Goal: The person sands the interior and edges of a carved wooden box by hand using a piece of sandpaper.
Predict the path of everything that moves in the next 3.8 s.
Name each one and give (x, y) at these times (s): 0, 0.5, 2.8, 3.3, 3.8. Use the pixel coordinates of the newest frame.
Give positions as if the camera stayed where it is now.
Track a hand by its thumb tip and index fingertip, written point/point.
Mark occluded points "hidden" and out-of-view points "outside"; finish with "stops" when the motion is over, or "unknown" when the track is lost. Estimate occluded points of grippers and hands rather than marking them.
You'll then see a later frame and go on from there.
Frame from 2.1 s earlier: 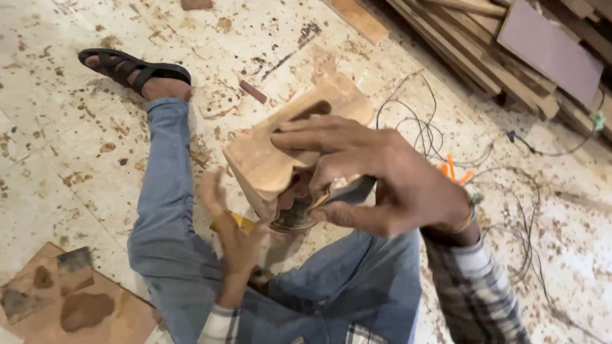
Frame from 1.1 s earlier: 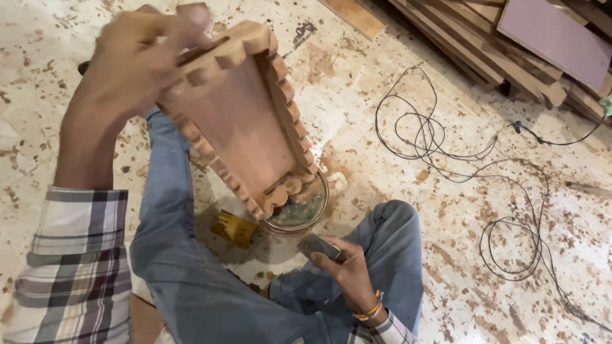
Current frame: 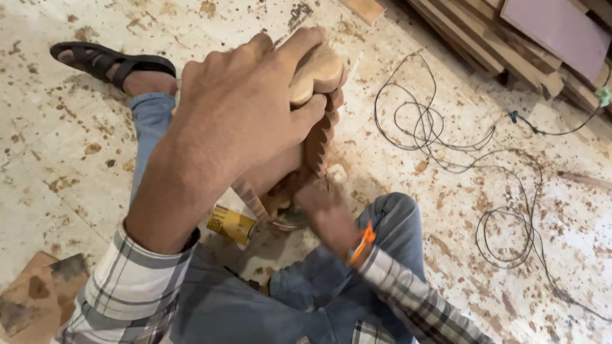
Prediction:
left hand: (319, 95)/(318, 26) (328, 105)/(323, 36) unknown

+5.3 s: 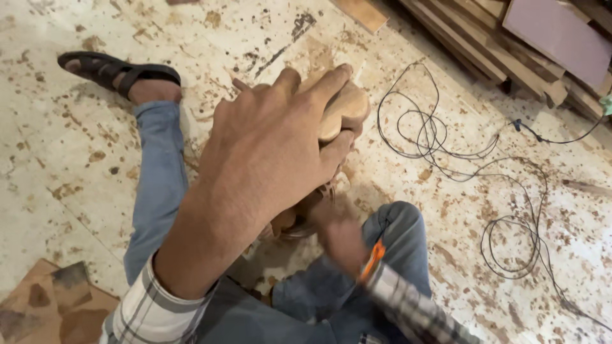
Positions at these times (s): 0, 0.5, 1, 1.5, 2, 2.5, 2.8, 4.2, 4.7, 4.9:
carved wooden tray with scalloped edges: (311, 158) (313, 159) (312, 154) (323, 145) (321, 146) (314, 140) (312, 138) (278, 169) (284, 171) (283, 169)
left hand: (345, 130)/(337, 69) (348, 132)/(341, 69) (342, 130)/(336, 67) (352, 126)/(348, 70) (354, 129)/(348, 70) (358, 126)/(354, 82) (354, 124)/(347, 66) (342, 89)/(333, 41) (352, 117)/(337, 67) (352, 123)/(337, 71)
right hand: (312, 232)/(304, 221) (314, 235)/(301, 220) (314, 232)/(303, 219) (320, 221)/(307, 207) (322, 226)/(309, 212) (324, 228)/(309, 206) (326, 227)/(312, 215) (325, 233)/(304, 205) (332, 231)/(307, 202) (328, 231)/(313, 206)

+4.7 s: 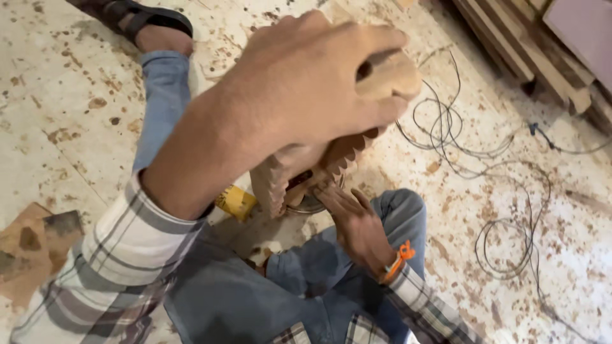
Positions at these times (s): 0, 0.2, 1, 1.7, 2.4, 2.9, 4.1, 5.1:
carved wooden tray with scalloped edges: (316, 143) (315, 141) (325, 145) (329, 145) (329, 144) (328, 146) stops
folded piece of sandpaper: hidden hidden hidden hidden (292, 218) (288, 218) (287, 220) (350, 218)
left hand: (403, 94)/(393, 38) (400, 101)/(390, 43) (396, 110)/(391, 47) (402, 113)/(393, 45) (401, 111)/(392, 51) (396, 112)/(387, 53) (403, 115)/(397, 54) (391, 118)/(389, 59)
right hand: (340, 216)/(320, 184) (336, 216)/(323, 189) (326, 226)/(310, 199) (324, 232)/(310, 205) (314, 233)/(303, 209) (318, 231)/(307, 208) (313, 238)/(308, 224) (372, 222)/(361, 220)

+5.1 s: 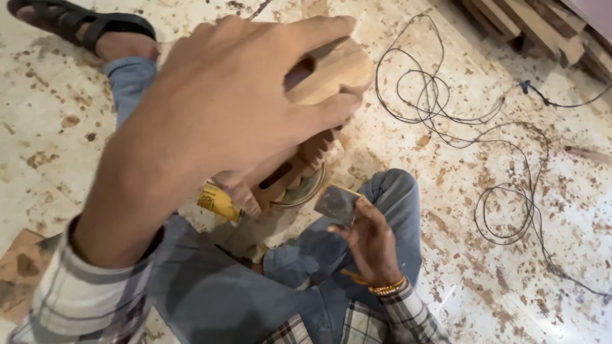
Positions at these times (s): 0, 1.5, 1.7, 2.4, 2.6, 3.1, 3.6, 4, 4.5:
carved wooden tray with scalloped edges: (287, 145) (299, 132) (303, 135) (296, 133) (312, 133) (305, 136) (304, 134) (299, 134) (304, 131)
folded piece of sandpaper: (338, 204) (284, 195) (283, 188) (283, 200) (274, 190) (281, 201) (275, 198) (280, 204) (282, 207)
left hand: (348, 103)/(341, 30) (359, 94)/(356, 31) (360, 102)/(353, 34) (335, 83)/(326, 15) (354, 94)/(358, 18) (348, 103)/(348, 34) (350, 100)/(351, 30) (348, 101)/(349, 27) (352, 101)/(358, 25)
right hand: (360, 207)/(350, 205) (268, 196)/(282, 187) (266, 192)/(279, 181) (265, 194)/(278, 184) (262, 195)/(273, 183) (264, 199)/(275, 189) (256, 192)/(271, 187) (270, 201)/(280, 188) (277, 201)/(289, 194)

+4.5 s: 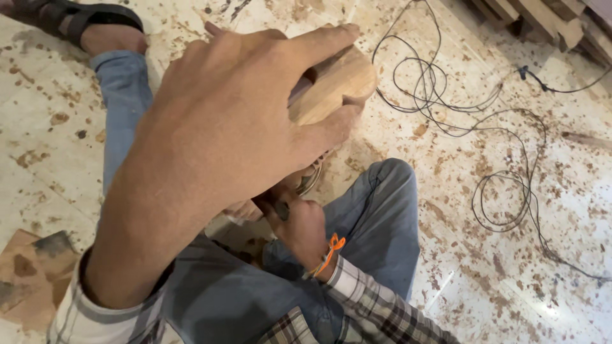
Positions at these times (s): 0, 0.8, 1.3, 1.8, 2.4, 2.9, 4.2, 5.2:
carved wooden tray with scalloped edges: (292, 145) (283, 151) (281, 154) (280, 148) (280, 152) (277, 150) (280, 158) (236, 143)
folded piece of sandpaper: (280, 207) (280, 206) (279, 211) (276, 209) (296, 191) (299, 189) (301, 186) (288, 231)
left hand: (343, 111)/(346, 26) (331, 108)/(327, 29) (330, 111)/(321, 35) (333, 110)/(325, 30) (327, 114)/(321, 38) (328, 106)/(323, 29) (329, 119)/(322, 37) (280, 96)/(272, 12)
right hand: (274, 202)/(287, 194) (276, 208)/(290, 195) (274, 206)/(283, 188) (277, 203)/(288, 194) (275, 193)/(289, 185) (282, 190)/(292, 177) (282, 195)/(292, 187) (274, 243)/(281, 227)

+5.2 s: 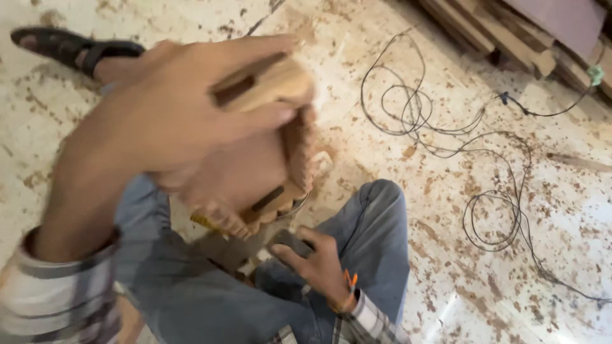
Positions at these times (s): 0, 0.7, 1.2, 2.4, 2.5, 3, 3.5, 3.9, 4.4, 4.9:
carved wooden tray with scalloped edges: (244, 158) (172, 185) (219, 182) (257, 177) (258, 180) (263, 180) (276, 188) stops
folded piece of sandpaper: (289, 245) (301, 223) (364, 180) (373, 212) (365, 218) (333, 212) (323, 213) (329, 216) (322, 217) (329, 222)
left hand: (282, 118)/(277, 52) (127, 150)/(100, 57) (99, 172)/(119, 157) (196, 205)/(177, 176) (196, 205)/(178, 176) (286, 138)/(258, 115) (314, 143)/(293, 136) (310, 143)/(291, 130) stops
right hand: (275, 256)/(282, 241) (302, 223)/(292, 205) (366, 179)/(342, 155) (376, 218)/(370, 207) (366, 225)/(362, 212) (317, 209)/(329, 206) (310, 203)/(324, 206) (312, 204)/(333, 217) (305, 201)/(322, 210) (313, 209)/(329, 214)

